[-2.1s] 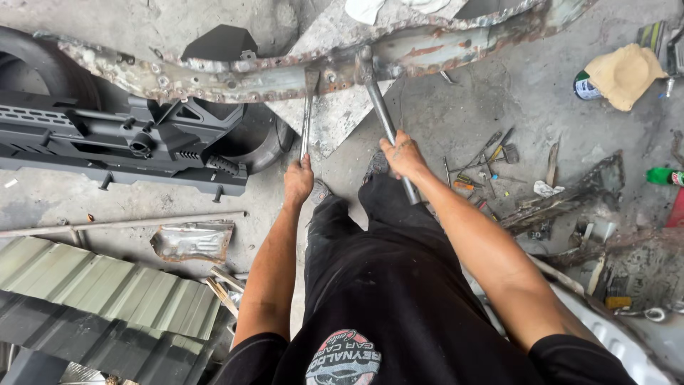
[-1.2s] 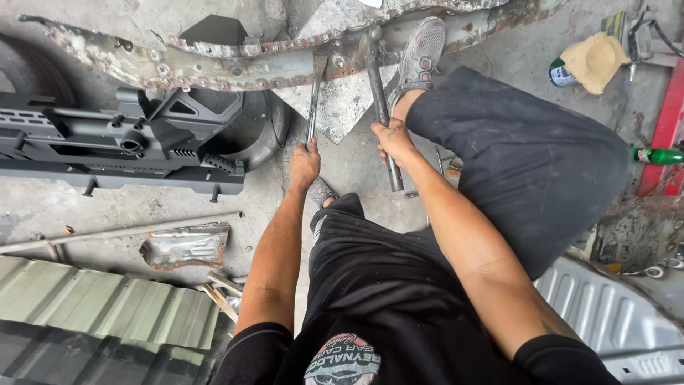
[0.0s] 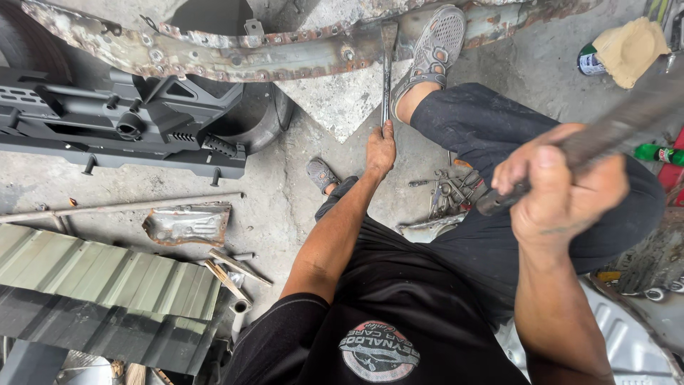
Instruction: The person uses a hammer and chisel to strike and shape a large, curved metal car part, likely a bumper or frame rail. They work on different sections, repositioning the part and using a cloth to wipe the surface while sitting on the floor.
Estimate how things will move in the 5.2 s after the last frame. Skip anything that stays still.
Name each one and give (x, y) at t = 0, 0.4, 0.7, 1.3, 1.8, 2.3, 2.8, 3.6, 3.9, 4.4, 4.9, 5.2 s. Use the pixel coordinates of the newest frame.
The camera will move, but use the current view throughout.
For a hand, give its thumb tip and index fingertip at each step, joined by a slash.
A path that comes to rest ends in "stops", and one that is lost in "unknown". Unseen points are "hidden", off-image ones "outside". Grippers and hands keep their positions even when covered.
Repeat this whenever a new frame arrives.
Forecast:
ball-peen hammer with metal handle: (609, 134) (419, 106) (448, 103) (572, 98) (416, 108) (481, 109) (567, 113) (486, 102) (580, 87) (438, 97) (512, 104) (423, 98)
left hand: (389, 115)/(390, 132) (388, 119)/(383, 129) (389, 129)/(390, 143) (400, 116)/(405, 132) (400, 111)/(397, 121) (399, 130)/(402, 144) (400, 117)/(404, 134) (393, 132)/(395, 148) (392, 120)/(395, 136) (389, 125)/(390, 139) (393, 112)/(392, 131) (389, 112)/(387, 127)
right hand: (548, 148)/(540, 157) (417, 128)/(424, 133) (434, 140)/(435, 145) (517, 131)/(512, 144) (411, 124)/(419, 135) (460, 146)/(459, 161) (493, 127)/(488, 141) (466, 131)/(463, 149) (517, 125)/(510, 137) (428, 114)/(432, 135) (485, 136)/(478, 153) (412, 116)/(422, 128)

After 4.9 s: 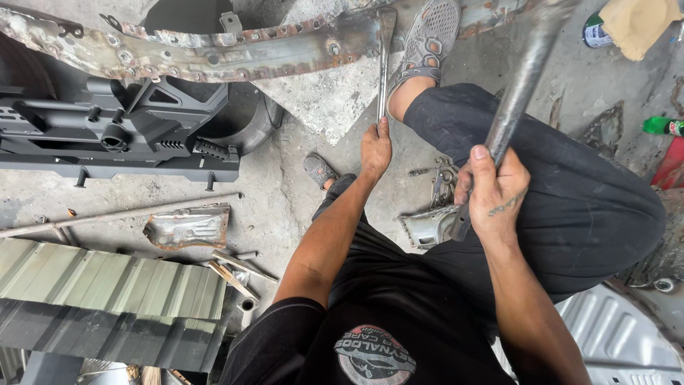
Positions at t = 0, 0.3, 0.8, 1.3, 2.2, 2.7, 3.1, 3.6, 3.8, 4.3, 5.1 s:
ball-peen hammer with metal handle: (507, 115) (413, 104) (421, 133) (427, 118) (502, 120) (437, 117) (450, 113) (401, 103) (422, 104) (375, 147) (391, 113)
long flat steel chisel: (383, 73) (381, 83) (349, 103) (342, 95) (362, 86) (359, 99) (363, 98) (372, 98) (362, 92) (313, 158) (302, 158)
left hand: (384, 115)/(384, 133) (379, 115)/(379, 129) (355, 145)/(359, 160) (350, 133)/(356, 148) (366, 126)/(371, 141) (362, 130)/(367, 144) (364, 137)/(365, 153) (371, 130)/(372, 145) (358, 129)/(360, 140) (315, 196)/(309, 206) (297, 195)/(292, 199)
right hand: (479, 151)/(472, 168) (402, 123)/(413, 135) (411, 167)/(414, 181) (411, 144)/(415, 143) (464, 158)/(460, 168) (422, 127)/(423, 143) (434, 136)/(431, 154) (396, 117)/(403, 127) (409, 121)/(411, 136) (368, 162)/(373, 173) (382, 126)/(386, 133)

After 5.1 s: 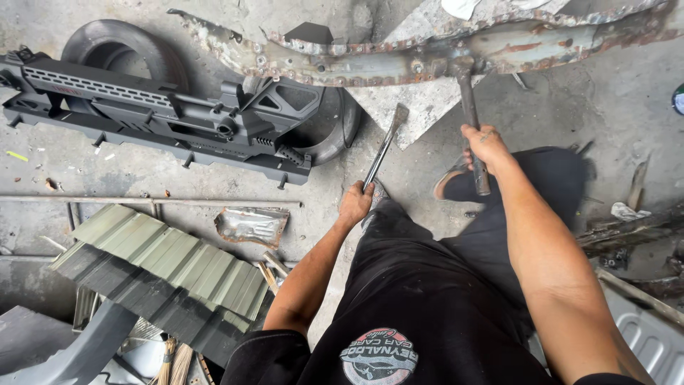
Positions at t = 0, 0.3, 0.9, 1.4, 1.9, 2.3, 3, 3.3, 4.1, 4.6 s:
ball-peen hammer with metal handle: (471, 118) (474, 128) (470, 115) (468, 123) (465, 121) (458, 121) (457, 124) (459, 119) (432, 150) (433, 152)
long flat steel chisel: (383, 152) (386, 144) outside outside hidden hidden hidden hidden hidden hidden
long curved rusty metal car part: (417, 62) (417, 62) (417, 62) (417, 62) (417, 62) (417, 62) (407, 92) (402, 92) (418, 94) (426, 92)
white cloth rag: (492, 6) (492, 6) (492, 6) (492, 6) outside (306, 38) (304, 76) (302, 73) (317, 76) (323, 77)
left hand: (372, 182)/(365, 188) (376, 179)/(366, 189) outside outside outside (299, 35)/(316, 23) (302, 70)/(319, 62) (308, 65)/(320, 58) (308, 65)/(319, 61) (309, 60)/(321, 58)
right hand: (462, 127)/(464, 135) (466, 132)/(469, 139) (474, 128)/(478, 133) (473, 134)/(477, 137) (466, 140)/(475, 148) (450, 131)/(453, 144) (445, 134)/(446, 141) (448, 131)/(448, 137) (422, 169)/(431, 172) (422, 168)/(429, 174)

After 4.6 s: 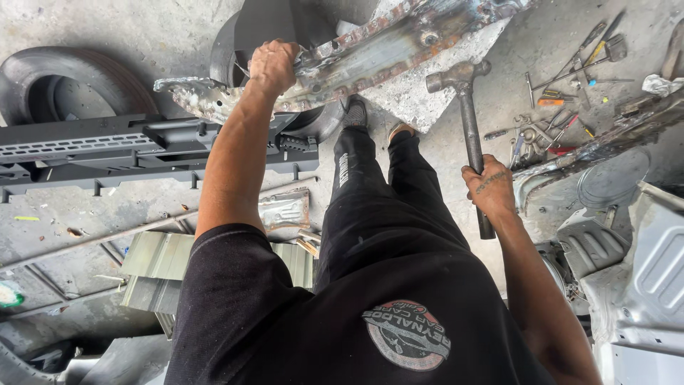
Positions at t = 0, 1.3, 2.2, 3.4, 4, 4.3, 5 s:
ball-peen hammer with metal handle: (472, 144) (461, 143) (516, 145) (514, 72) (548, 55) (550, 40) (582, 31)
long curved rusty metal car part: (427, 35) (413, 39) (391, 40) (407, 15) stops
white cloth rag: (298, 59) (291, 49) (265, 58) (256, 12) (466, 162) (487, 173) (492, 161)
left hand: (285, 63)/(297, 53) (279, 69)/(287, 53) (271, 82)/(270, 57) (252, 5)/outside (471, 167)/(461, 153) (496, 194)/(490, 174) (500, 173)/(493, 153)
right hand: (464, 169)/(472, 171) (450, 157)/(449, 162) (506, 163)/(505, 166) (509, 101)/(523, 92) (551, 78)/(559, 69) (553, 68)/(560, 56) (584, 54)/(592, 45)

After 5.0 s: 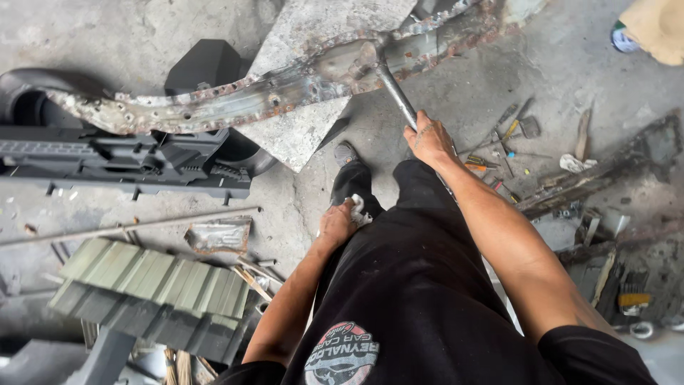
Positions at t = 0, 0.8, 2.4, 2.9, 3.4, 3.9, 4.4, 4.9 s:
ball-peen hammer with metal handle: (406, 110) (409, 94) (413, 117) (408, 112) (460, 95) (466, 87) (472, 81) (475, 82)
long flat steel chisel: hidden hidden outside outside (360, 116) (379, 103) (387, 95) (395, 96)
white cloth rag: (358, 211) (418, 239) outside stops
left hand: (358, 221)/(354, 202) (424, 259)/(421, 235) unknown
right hand: (407, 128)/(419, 122) (414, 109)/(423, 98) (423, 129)/(427, 111) (419, 126)/(427, 120) (465, 115)/(476, 108) (466, 106)/(479, 106) (471, 101)/(484, 101) (475, 101)/(484, 103)

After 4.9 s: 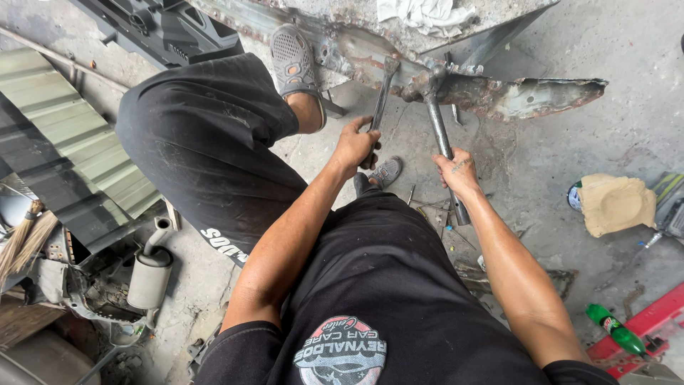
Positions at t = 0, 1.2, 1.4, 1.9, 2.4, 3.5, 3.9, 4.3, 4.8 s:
ball-peen hammer with metal handle: (442, 141) (450, 144) (452, 143) (451, 143) (451, 146) (447, 145) (458, 111) (593, 94) (476, 118)
long flat steel chisel: (379, 109) (382, 103) (383, 111) (366, 99) (371, 109) (380, 112) (381, 110) stops
left hand: (378, 131)/(374, 115) (384, 122)/(384, 120) (385, 130)/(377, 120) (369, 134)/(360, 139) (366, 133)/(360, 144) (370, 132)/(368, 151) stops
right hand: (434, 155)/(439, 162) (438, 157)/(442, 164) (442, 156)/(446, 162) (441, 158)/(445, 162) (439, 162)/(443, 158) (436, 162)/(444, 167) (443, 137)/(451, 144) (519, 105)/(523, 107) (458, 139)/(465, 150)

